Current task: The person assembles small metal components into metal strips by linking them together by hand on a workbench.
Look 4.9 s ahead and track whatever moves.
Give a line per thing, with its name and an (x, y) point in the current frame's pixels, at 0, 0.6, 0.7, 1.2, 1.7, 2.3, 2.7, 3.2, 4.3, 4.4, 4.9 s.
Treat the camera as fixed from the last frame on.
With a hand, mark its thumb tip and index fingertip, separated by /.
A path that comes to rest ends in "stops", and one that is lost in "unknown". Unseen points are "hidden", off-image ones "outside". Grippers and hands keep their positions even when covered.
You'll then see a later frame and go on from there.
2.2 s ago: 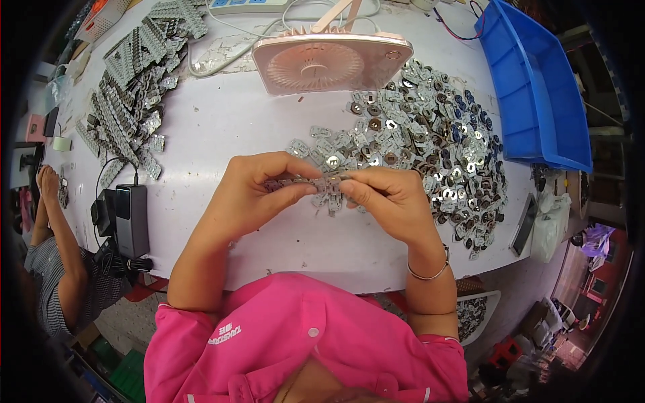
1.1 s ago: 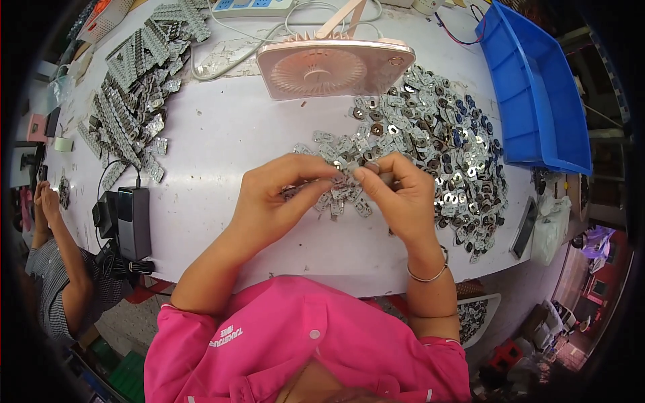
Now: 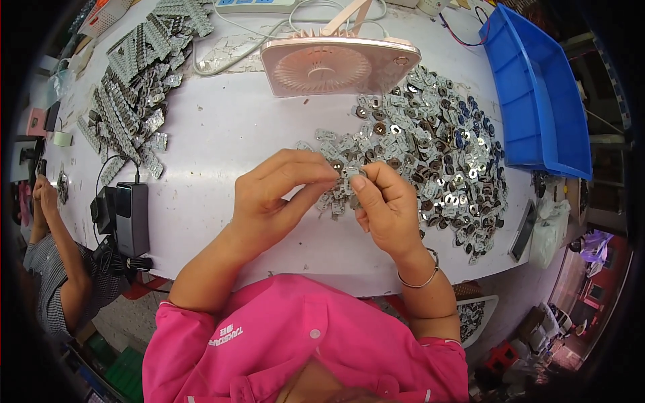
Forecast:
short grey metal strip: (338, 179) (317, 181) (318, 182) (322, 200) (338, 179) (331, 176) (330, 185) (342, 173) (344, 173) stops
left hand: (325, 184)/(331, 173) (323, 189)/(321, 175) (322, 188)/(319, 175) (322, 206)/(321, 194) (325, 185)/(326, 174) (326, 182)/(326, 167) (326, 189)/(330, 178) (322, 178)/(327, 167) (322, 184)/(330, 173) (324, 183)/(331, 173) (330, 186)/(336, 174)
right hand: (356, 178)/(353, 188) (354, 193)/(348, 184) (355, 193)/(349, 185) (350, 203)/(340, 206) (361, 181)/(354, 189) (355, 187)/(347, 180) (360, 179)/(347, 187) (355, 171)/(347, 182) (354, 175)/(348, 184) (356, 175)/(350, 182) (359, 173)/(354, 178)

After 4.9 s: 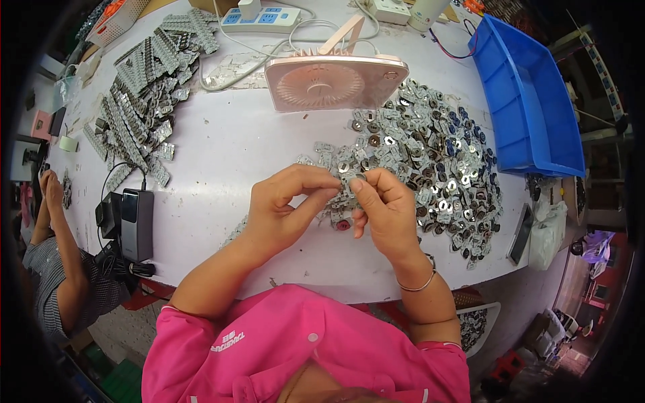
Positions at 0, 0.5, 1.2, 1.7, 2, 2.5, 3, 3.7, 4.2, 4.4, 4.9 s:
long grey metal strip: (239, 230) (239, 230) (239, 230) (275, 190) (278, 184) (268, 201) (261, 196) (266, 192) (278, 204) (265, 191) (268, 192)
left hand: (328, 194)/(334, 182) (330, 199)/(340, 186) (332, 198)/(331, 184) (278, 199)/(268, 168) (289, 196)/(283, 168) (314, 210)/(319, 200) (320, 201)/(315, 193) (310, 197)/(318, 183) (322, 212)/(317, 211) (320, 196)/(324, 186) (317, 195)/(326, 183)
right hand: (356, 181)/(351, 186) (350, 194)/(342, 200) (354, 179)/(345, 192) (380, 170)/(384, 175) (363, 178)/(361, 174) (342, 204)/(342, 205) (344, 188)/(344, 197) (363, 179)/(365, 175) (346, 196)/(338, 206) (350, 187)/(348, 195) (349, 183)/(348, 192)

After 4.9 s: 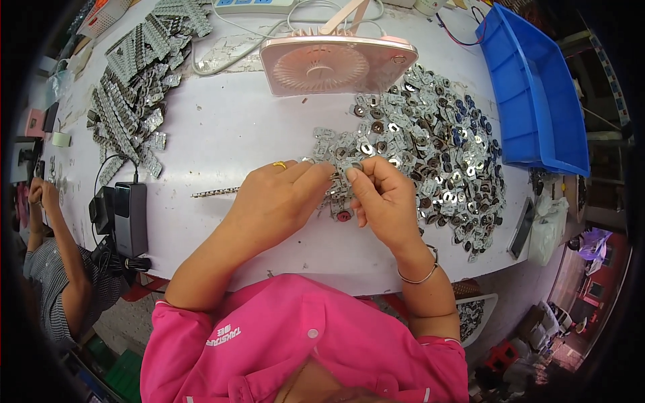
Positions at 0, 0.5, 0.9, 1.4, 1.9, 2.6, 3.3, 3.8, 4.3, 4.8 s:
long grey metal strip: (264, 183) (280, 196) (280, 207) (266, 180) (268, 185) (282, 196) (272, 184) (276, 185) (288, 201) (295, 195)
left hand: (316, 185)/(326, 172) (311, 199)/(303, 193) (316, 214)/(309, 215) (318, 176)/(317, 163) (318, 184)/(319, 174) (309, 200)/(306, 193) (320, 186)/(320, 181) (320, 186)/(328, 173) (317, 205)/(306, 205) (328, 193)/(324, 189)
right hand: (350, 172)/(350, 182) (349, 195)/(345, 193) (339, 201)/(336, 213) (336, 189)/(338, 198) (353, 177)/(353, 189) (347, 194)/(345, 196) (348, 178)/(349, 189) (352, 175)/(355, 184) (345, 201)/(348, 211) (349, 178)/(346, 189)

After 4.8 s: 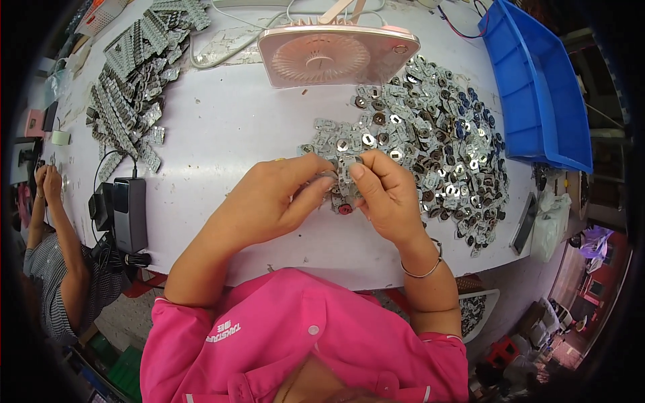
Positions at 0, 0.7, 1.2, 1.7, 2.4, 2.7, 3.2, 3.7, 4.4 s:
long grey metal strip: (296, 187) (284, 168) (290, 181) (299, 194) (290, 171) (306, 167) (306, 164) (285, 174) (299, 175)
left hand: (329, 185)/(326, 181) (311, 178)/(321, 163) (311, 184)/(304, 181) (320, 207)/(321, 205) (318, 174)/(328, 160) (322, 175)/(330, 159) (323, 172)/(336, 155) (303, 183)/(311, 168) (315, 177)/(318, 165)
right hand: (351, 170)/(348, 181) (361, 161)/(364, 170) (368, 167)/(368, 159) (344, 189)/(338, 203) (352, 170)/(354, 178) (355, 167)/(356, 182) (356, 161)/(356, 174) (362, 167)/(365, 165) (358, 177)/(365, 176)

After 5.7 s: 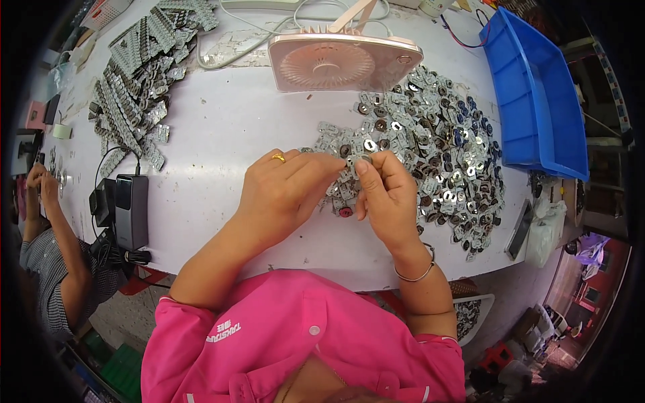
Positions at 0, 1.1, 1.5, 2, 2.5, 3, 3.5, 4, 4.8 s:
long grey metal strip: (345, 167) (340, 167) (342, 168) (310, 178) (317, 184) (331, 174) (345, 177) (364, 164) (356, 162)
left hand: (325, 177)/(335, 165) (323, 173)/(329, 165) (325, 176)/(333, 166) (310, 190)/(318, 166) (314, 192)/(315, 179) (325, 182)/(331, 168) (328, 186)/(333, 176) (351, 181)/(355, 164) (350, 180)/(358, 164)
right hand: (360, 164)/(357, 174) (354, 168)/(351, 177) (354, 166)/(350, 173) (348, 185)/(344, 178) (339, 188)/(334, 190) (356, 170)/(353, 177) (359, 168)/(355, 169) (395, 186)/(391, 169) (387, 150)/(384, 164)

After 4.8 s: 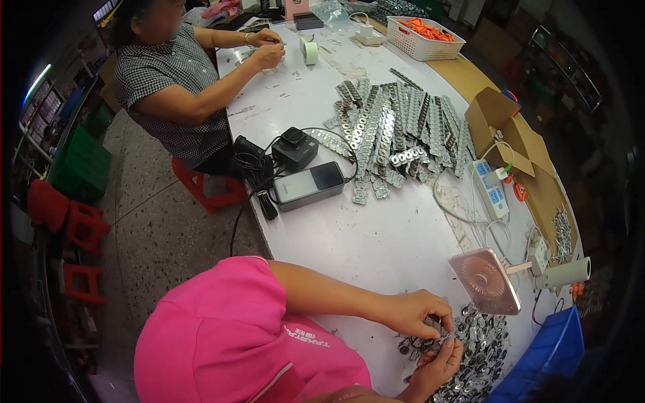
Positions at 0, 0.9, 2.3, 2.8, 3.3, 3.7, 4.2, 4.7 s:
left hand: (435, 336)/(446, 333) (427, 325)/(439, 325) (436, 333)/(442, 327) (439, 334)/(438, 330) (437, 335)/(442, 331) (436, 334)/(441, 329) (435, 336)/(440, 334) (432, 323)/(444, 320)
right hand: (453, 339)/(443, 344) (441, 336)/(431, 338) (439, 347)/(440, 340) (447, 339)/(446, 334) (445, 340)/(446, 336) (452, 335)/(444, 336) (449, 342)/(445, 338) (446, 335)/(437, 335)

